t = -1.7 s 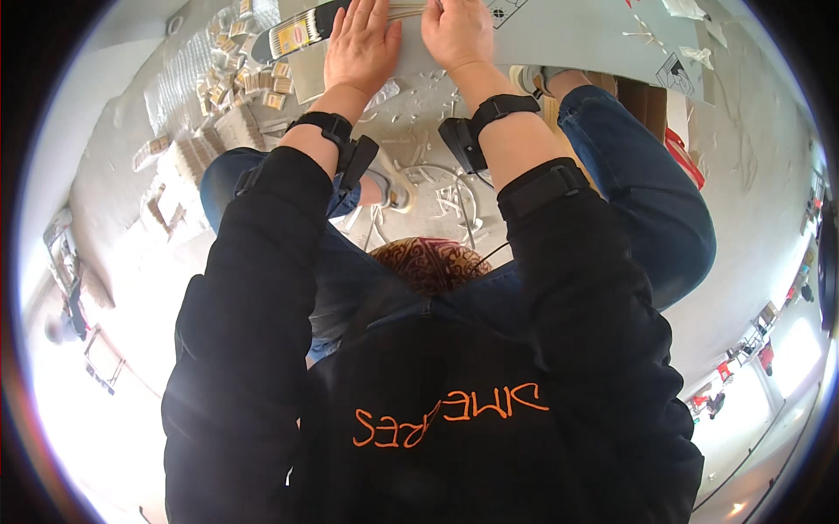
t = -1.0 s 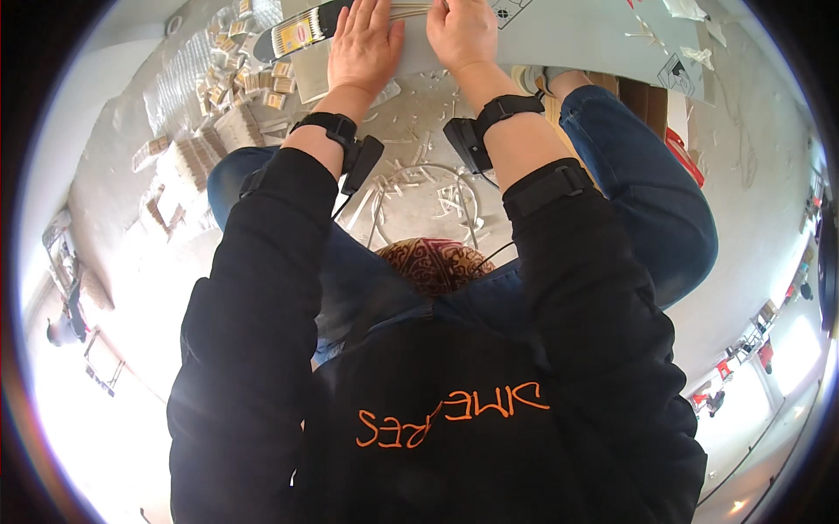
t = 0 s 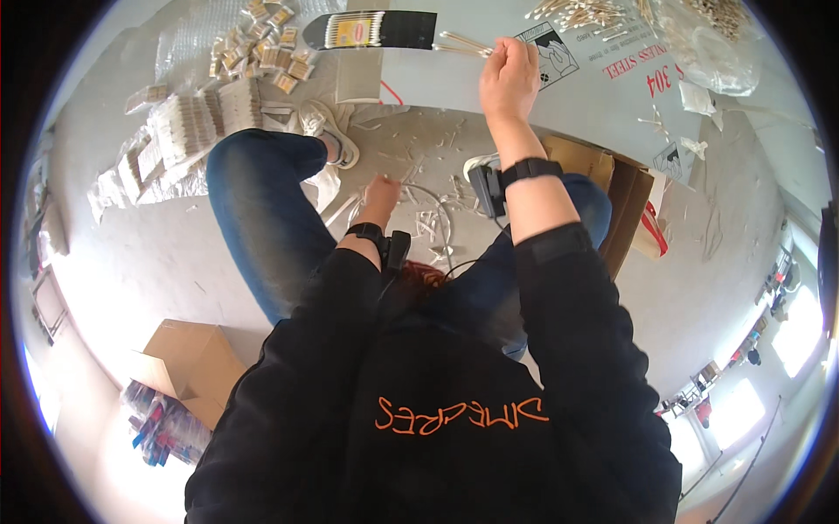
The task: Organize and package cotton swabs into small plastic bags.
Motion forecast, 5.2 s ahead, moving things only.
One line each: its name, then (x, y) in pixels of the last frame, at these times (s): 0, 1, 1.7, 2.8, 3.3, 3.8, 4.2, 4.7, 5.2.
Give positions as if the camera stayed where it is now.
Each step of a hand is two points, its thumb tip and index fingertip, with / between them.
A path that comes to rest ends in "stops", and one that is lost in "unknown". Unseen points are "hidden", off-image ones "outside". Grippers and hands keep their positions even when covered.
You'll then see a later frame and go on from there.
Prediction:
left hand: (398, 182)/(393, 187) (437, 294)/(441, 294) (380, 140)/(385, 143) (445, 225)/(443, 231) (442, 207)/(442, 214) (427, 224)/(428, 229) (434, 227)/(433, 230) (438, 208)/(440, 211) (434, 215)/(438, 216)
right hand: (500, 48)/(502, 45) (535, 95)/(531, 91) (517, 73)/(517, 67) (561, 93)/(559, 78) (566, 103)/(566, 103) (540, 76)/(534, 72) (546, 76)/(538, 72) (542, 87)/(547, 91) (546, 85)/(543, 81)

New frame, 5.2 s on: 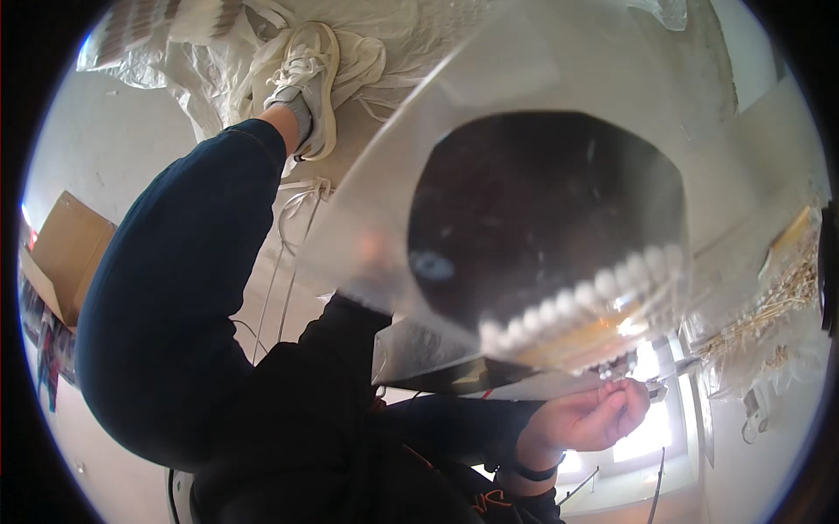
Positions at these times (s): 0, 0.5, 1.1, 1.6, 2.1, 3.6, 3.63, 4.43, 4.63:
left hand: (386, 225)/(389, 226) (384, 234)/(385, 236) (403, 200)/(401, 201) (411, 289)/(423, 276) (501, 401)/(535, 369) unknown
right hand: (620, 403)/(624, 380) (624, 379)/(630, 368) (617, 334)/(627, 331) (571, 364)/(599, 360) (477, 397)/(480, 367) (613, 466)/(639, 431) (612, 467)/(637, 434) (603, 459)/(615, 445) (605, 461)/(623, 437)

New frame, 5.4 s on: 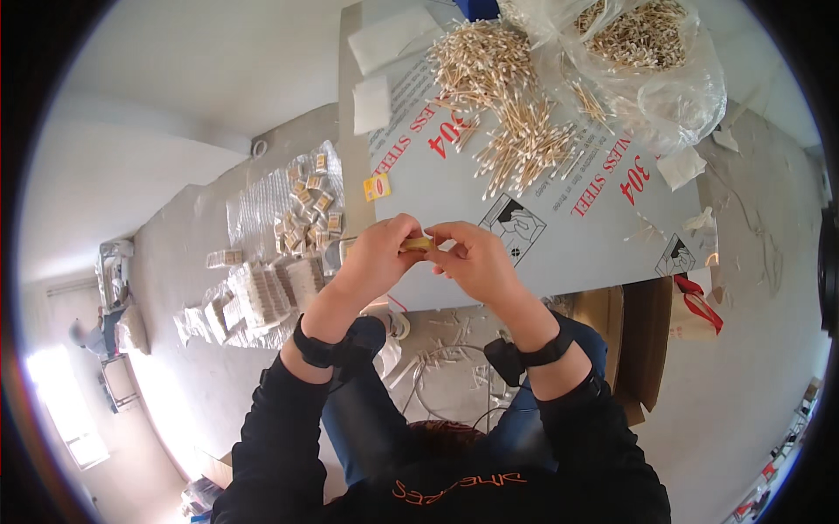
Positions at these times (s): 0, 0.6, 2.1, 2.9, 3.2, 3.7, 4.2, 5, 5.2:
stack of yellow paper labels: (417, 244) (433, 224) (434, 232) (386, 200) (384, 202) (367, 202) (414, 227) (385, 197) (382, 187)
left hand: (422, 253)/(410, 235) (431, 235)/(430, 220) (433, 231)/(440, 222) (380, 208)/(389, 196) (375, 209)/(386, 196) (364, 210)/(374, 196) (424, 238)/(424, 223) (378, 203)/(386, 195) (368, 177)/(378, 173)
right hand: (432, 255)/(429, 235) (438, 236)/(442, 218) (425, 243)/(456, 179) (420, 258)/(422, 259) (424, 253)/(413, 246) (452, 220)/(410, 222) (433, 217)/(422, 213) (452, 215)/(451, 214) (456, 214)/(456, 215)

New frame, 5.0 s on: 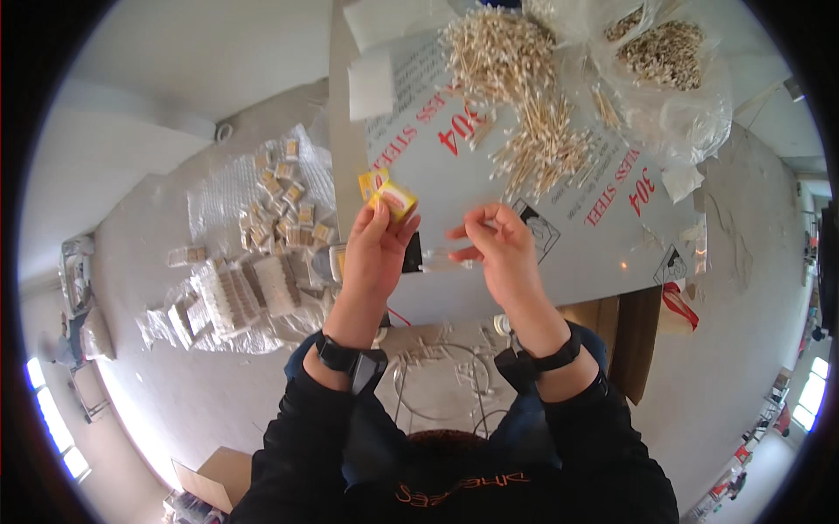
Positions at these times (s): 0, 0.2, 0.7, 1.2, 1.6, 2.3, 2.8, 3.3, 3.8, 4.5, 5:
stack of yellow paper labels: (395, 200) (385, 186) (391, 21) stops
left hand: (380, 206)/(390, 196) (365, 174)/(376, 169) (370, 17)/(360, 31) (350, 185)/(345, 178) (435, 270)/(426, 236) (417, 364)/(444, 327) (427, 339)/(461, 331) (452, 272)/(442, 235) (448, 277)/(437, 241) (445, 280)/(436, 244) (443, 273)/(434, 237)
right hand: (470, 224)/(468, 223) (473, 223)/(470, 224) (479, 232)/(477, 234) (526, 206)/(523, 206) (485, 258)/(487, 240) (460, 340)/(455, 309) (470, 336)/(456, 326) (462, 271)/(472, 231) (421, 221)/(418, 182) (415, 163)/(436, 121) (467, 258)/(484, 217)

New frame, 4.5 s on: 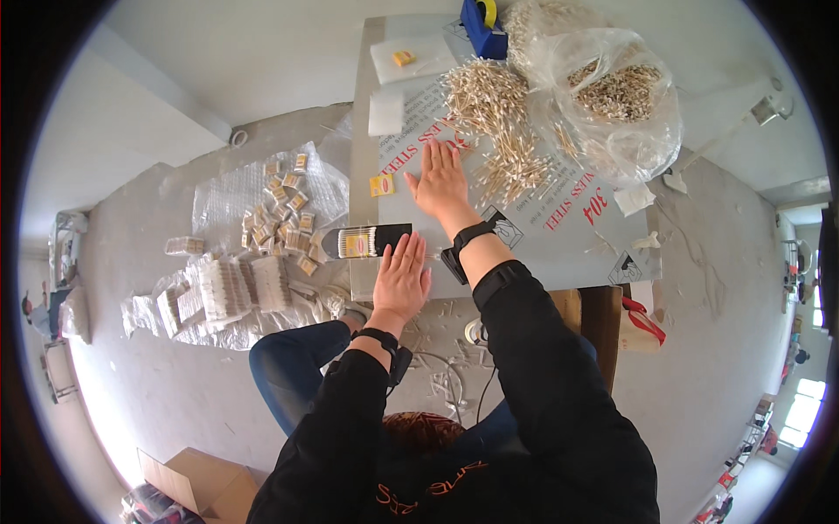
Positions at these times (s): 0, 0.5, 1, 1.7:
right hand: (409, 174)/(429, 143) (446, 253)/(462, 220) (448, 292)/(451, 259) (432, 271)/(439, 241)

